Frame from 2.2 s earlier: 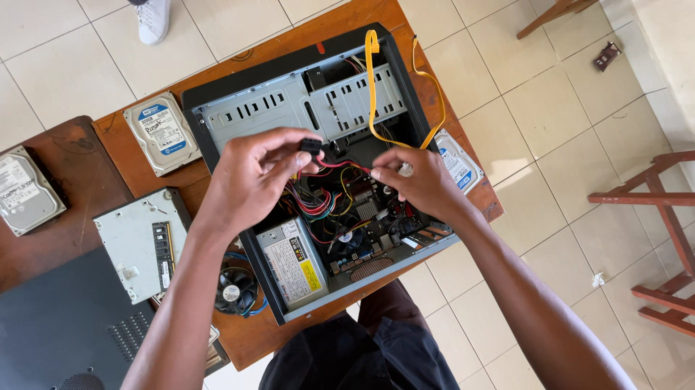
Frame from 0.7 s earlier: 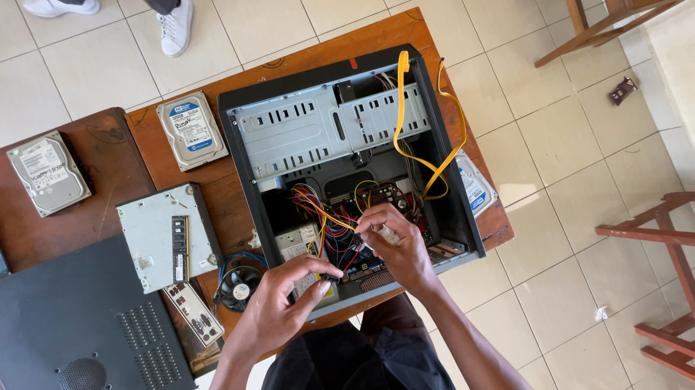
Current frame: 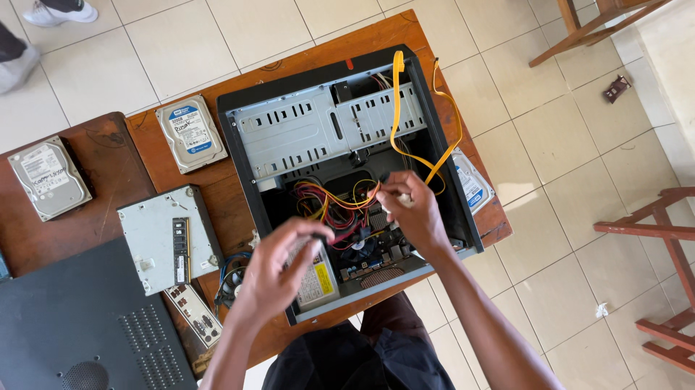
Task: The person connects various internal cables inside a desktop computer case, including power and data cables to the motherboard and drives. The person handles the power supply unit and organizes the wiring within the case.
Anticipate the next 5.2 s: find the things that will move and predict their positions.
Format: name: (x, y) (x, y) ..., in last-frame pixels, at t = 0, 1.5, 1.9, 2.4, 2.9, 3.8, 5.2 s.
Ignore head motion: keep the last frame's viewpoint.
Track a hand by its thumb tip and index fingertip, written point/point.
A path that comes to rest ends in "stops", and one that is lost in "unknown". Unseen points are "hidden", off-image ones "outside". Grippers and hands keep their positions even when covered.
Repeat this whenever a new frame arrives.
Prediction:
bundle of multicolored power supply cables: (335, 209) (321, 196) (342, 203) (337, 209) (337, 209) (344, 209) (341, 189)
left hand: (318, 247)/(333, 238) (342, 212)/(341, 197) (331, 211)/(333, 202) (351, 197)/(346, 182) (334, 202)/(333, 201) (334, 199)/(332, 198) (340, 209)/(348, 209)
right hand: (381, 197)/(384, 190) (356, 201)/(351, 191) (357, 190)/(357, 180) (359, 211)/(352, 193) (432, 203)/(415, 193) (389, 239)/(352, 213) (377, 197)/(359, 173)

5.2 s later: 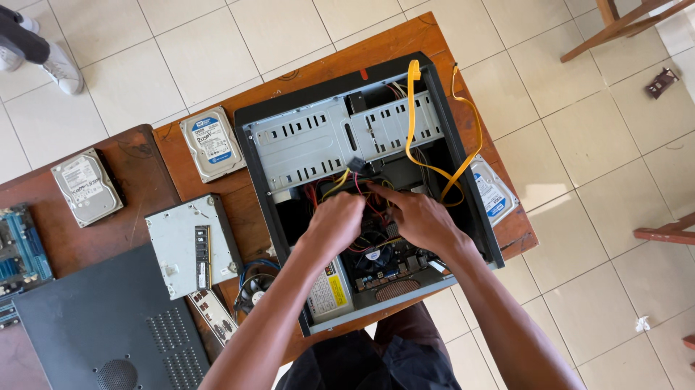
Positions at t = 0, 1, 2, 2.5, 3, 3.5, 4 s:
bundle of multicolored power supply cables: (354, 198) (352, 208) (356, 204) (355, 202) (358, 198) (366, 194) (377, 190)
left hand: (354, 218)/(362, 217) (333, 219)/(333, 198) (335, 208)/(340, 207) (338, 223)/(340, 229) (339, 230)/(339, 233) (352, 209)/(352, 211) (360, 207)/(357, 210)
right hand: (391, 207)/(372, 183) (378, 193)/(369, 185) (373, 229)/(363, 219) (367, 239)/(366, 228) (380, 213)/(377, 209) (391, 190)/(384, 186) (413, 185)/(406, 182)

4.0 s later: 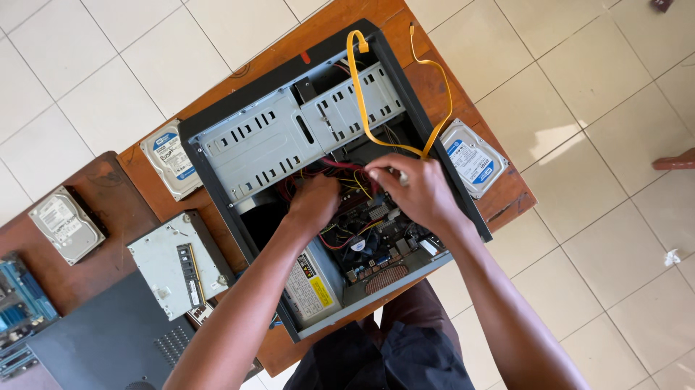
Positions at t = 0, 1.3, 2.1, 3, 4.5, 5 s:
bundle of multicolored power supply cables: (343, 182) (336, 192) (330, 195) (333, 184) stops
left hand: (335, 200)/(333, 204) (338, 199)/(338, 201) (334, 197)/(336, 195) (328, 194)/(322, 188) (333, 205)/(335, 207) (335, 198)/(340, 201)
right hand: (372, 173)/(364, 171) (426, 175)/(417, 175) (434, 175)/(424, 176) (388, 154)/(388, 155) (377, 168)/(380, 161) (377, 168)/(380, 161)

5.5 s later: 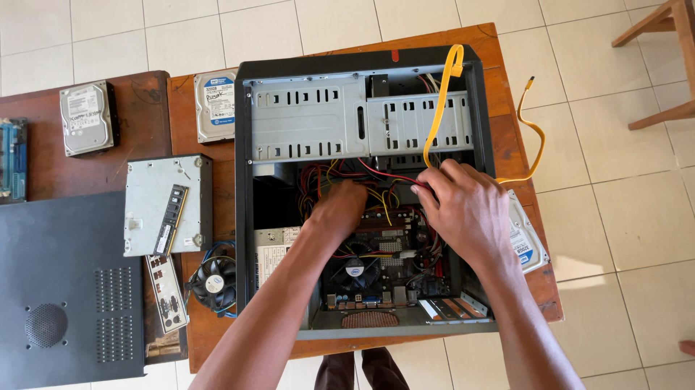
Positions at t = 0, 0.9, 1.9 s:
bundle of multicolored power supply cables: (361, 182) (358, 187) (357, 197)
left hand: (352, 210)/(355, 214) (343, 199)/(349, 192) (292, 227)/(318, 216)

